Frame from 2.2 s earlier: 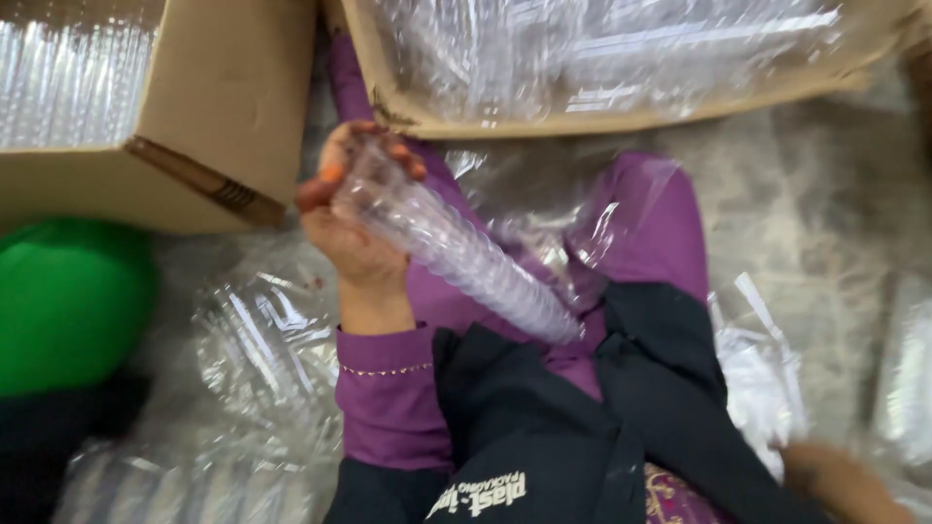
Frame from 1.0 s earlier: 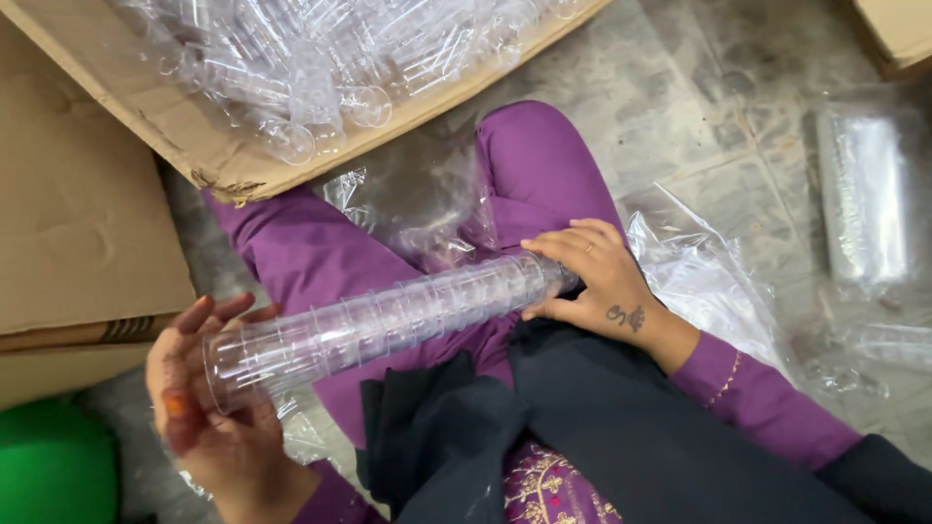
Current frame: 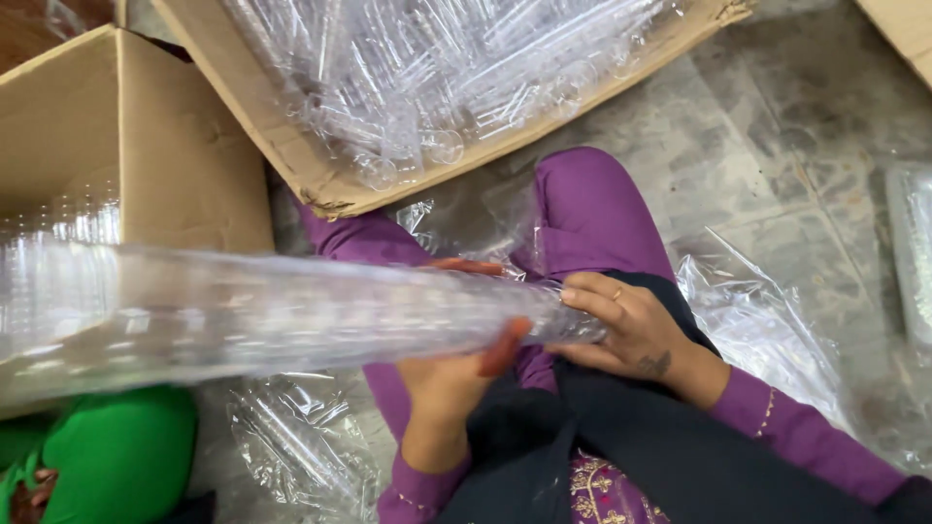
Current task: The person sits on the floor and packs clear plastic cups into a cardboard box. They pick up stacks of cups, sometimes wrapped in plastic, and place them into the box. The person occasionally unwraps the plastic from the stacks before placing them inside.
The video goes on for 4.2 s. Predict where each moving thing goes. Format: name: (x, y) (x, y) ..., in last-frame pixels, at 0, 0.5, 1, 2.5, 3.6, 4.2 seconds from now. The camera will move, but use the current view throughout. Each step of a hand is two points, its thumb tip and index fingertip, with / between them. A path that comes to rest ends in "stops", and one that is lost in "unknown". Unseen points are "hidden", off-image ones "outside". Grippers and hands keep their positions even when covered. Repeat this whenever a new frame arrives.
stack of clear plastic cups: (291, 313) (631, 266) (643, 268) (263, 287) (465, 274) (487, 262)
left hand: (512, 322)/(443, 258) (541, 312)/(500, 268) (524, 313)/(494, 273) (335, 344)/(358, 299) (476, 371)/(480, 280) (501, 369)/(488, 272)
right hand: (563, 358)/(570, 296) (799, 271)/outside (761, 307)/(811, 159) (791, 386)/(794, 330) (519, 392)/(544, 333) (518, 380)/(540, 334)

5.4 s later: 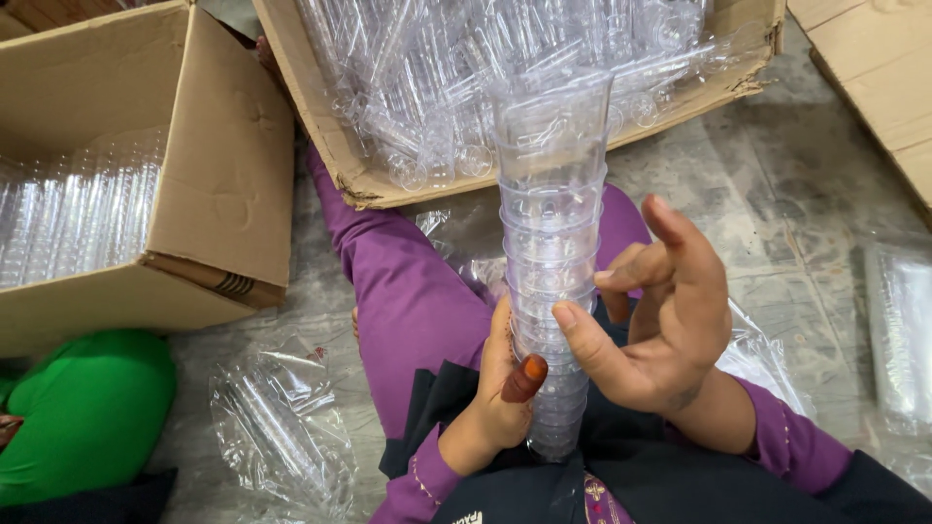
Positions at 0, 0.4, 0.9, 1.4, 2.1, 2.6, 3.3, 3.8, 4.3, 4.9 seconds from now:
stack of clear plastic cups: (553, 262) (541, 255) (526, 254) (587, 269) (663, 306) (590, 225) (624, 257) (577, 269) (488, 364) (417, 359)
clear plastic bag: (284, 434) (284, 434) (284, 434) (284, 434) (284, 434) (279, 414) (277, 423) (283, 420) (343, 407) (404, 339)
clear plastic cup: hidden hidden (497, 110) outside hidden hidden hidden hidden hidden hidden
left hand: (534, 363)/(537, 274) (539, 346)/(510, 265) (492, 104)/(384, 9) (441, 45)/outside (398, 323)/(377, 312) (354, 468)/(355, 464) (359, 434)/(353, 436) (368, 399)/(373, 394) (319, 351)/(320, 347) (391, 345)/(364, 302)
right hand: (570, 311)/(663, 202) (530, 306)/(602, 179) (501, 293)/(557, 138) (575, 321)/(583, 205) (647, 354)/(651, 288) (654, 343)/(576, 275) (732, 349)/(606, 306) (717, 379)/(607, 323) (592, 383)/(536, 321) (457, 371)/(451, 340)

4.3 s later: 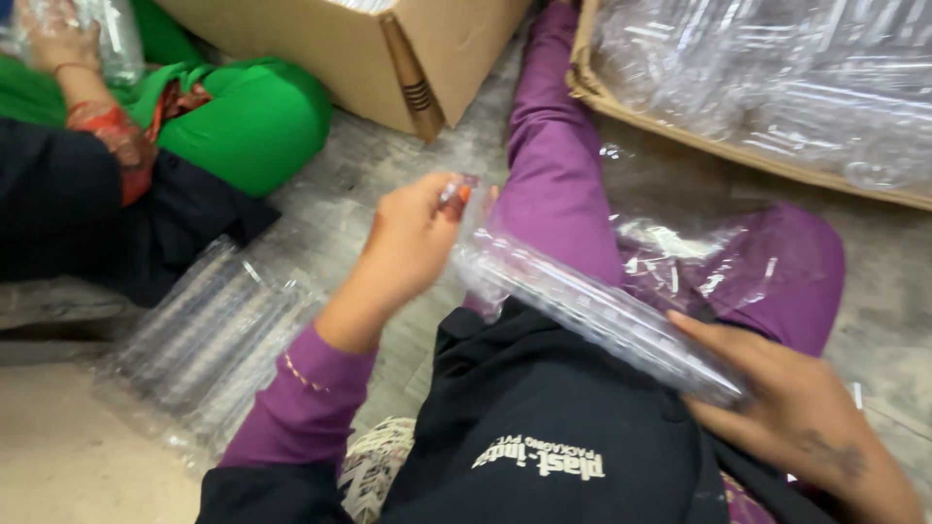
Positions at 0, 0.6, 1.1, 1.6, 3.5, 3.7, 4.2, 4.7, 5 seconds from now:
stack of clear plastic cups: (612, 317) (498, 288) hidden hidden (432, 267) stops
clear plastic bag: (484, 259) (542, 249) (459, 256) stops
left hand: (469, 201)/(470, 198) (534, 238)/(531, 185) (553, 218)/(572, 196) (727, 99)/(748, 81) (776, 423)/(857, 373) (775, 420)/(854, 366) (810, 424)/(856, 312) (814, 413)/(822, 337) (835, 392)/(857, 339)
right hand: (690, 404)/(678, 313) (587, 302)/(608, 271) outside outside unknown

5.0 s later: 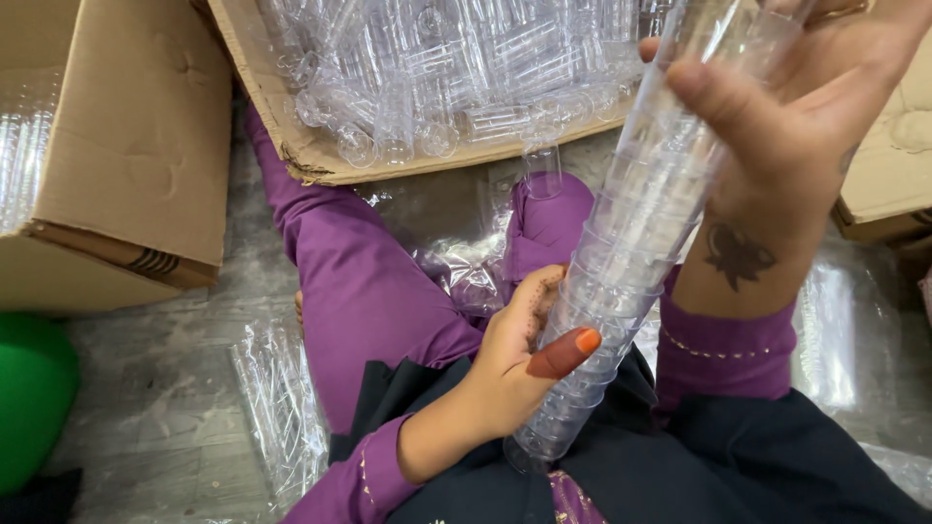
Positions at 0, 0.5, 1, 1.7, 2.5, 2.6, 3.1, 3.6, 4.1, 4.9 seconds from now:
stack of clear plastic cups: (636, 233) (590, 231) (543, 374) (413, 254) (336, 307) (317, 311) (370, 301) (415, 292) (446, 296) (448, 292)
left hand: (589, 335)/(590, 274) (559, 326)/(569, 264) (540, 328)/(520, 265) (242, 203)/(268, 154) (104, 276)/(234, 204) (53, 275)/(204, 197) (150, 237)/(294, 176) (223, 228)/(357, 172) (276, 220)/(388, 171) (313, 225)/(397, 166)
right hand: (750, 28)/(757, 2) (650, 50)/outside (670, 145)/(673, 94) (521, 370)/(494, 268) (526, 365)/(491, 341) (521, 378)/(490, 329) (502, 418)/(508, 364) (477, 398)/(512, 332) (467, 375)/(493, 316) (430, 338)/(436, 223)

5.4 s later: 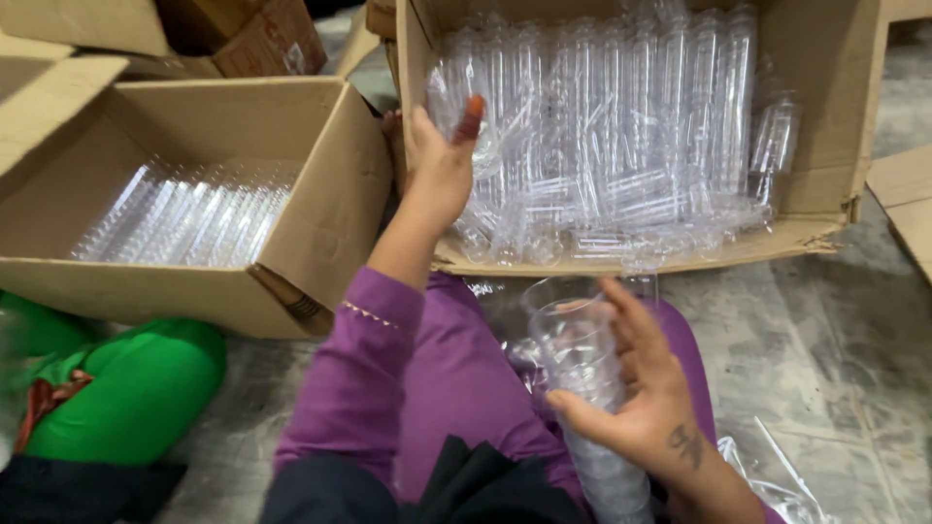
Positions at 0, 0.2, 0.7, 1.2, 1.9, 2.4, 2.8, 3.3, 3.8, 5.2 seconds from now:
clear plastic bag: (362, 453) (362, 453) (363, 450) (419, 395) (502, 429) (277, 506) (267, 444) stops
stack of clear plastic cups: (594, 400) (692, 419) (680, 398) (571, 423) (602, 397) (298, 493) (270, 451) stops
crumpled clear plastic wrap: (524, 349) (524, 349) (524, 349) (524, 349) (524, 349) (524, 349) (524, 349) (558, 329) (563, 330) hidden
left hand: (488, 115)/(428, 87) (449, 332)/(425, 284) outside (392, 367)/(366, 356) (466, 336)/(459, 325) outside unknown
right hand: (568, 407)/(605, 292) (672, 486)/(642, 381) outside/(627, 470) (648, 523)/(613, 428) (557, 484)/(522, 507) (620, 387)/(674, 352) (690, 328)/(726, 299) (638, 283)/(695, 249) (639, 306)/(670, 278) (578, 318)/(570, 283)

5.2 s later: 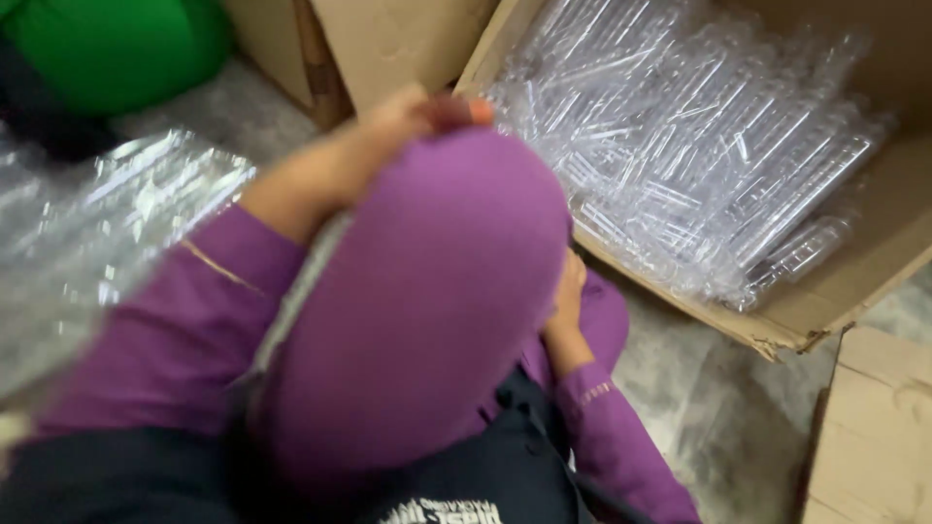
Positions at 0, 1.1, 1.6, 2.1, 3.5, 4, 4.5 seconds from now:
short stack of clear plastic cups: hidden (549, 153) (541, 186) (489, 89) (504, 116) (465, 60) (453, 45)
clear plastic cup: hidden hidden hidden hidden hidden (501, 151) (488, 186)
left hand: (458, 123)/(479, 125) (519, 162)/(552, 101) (551, 184)/(559, 217) (493, 44)/(525, 66) (518, 72)/(528, 32) (459, 19)/(463, 8) (420, 6)/(457, 16)
right hand: (520, 257)/(538, 224) (576, 171)/(582, 160) (609, 149)/(610, 129) (549, 148)/(559, 142) (578, 110)/(586, 100) (480, 168)/(523, 130) (474, 214)/(508, 182)

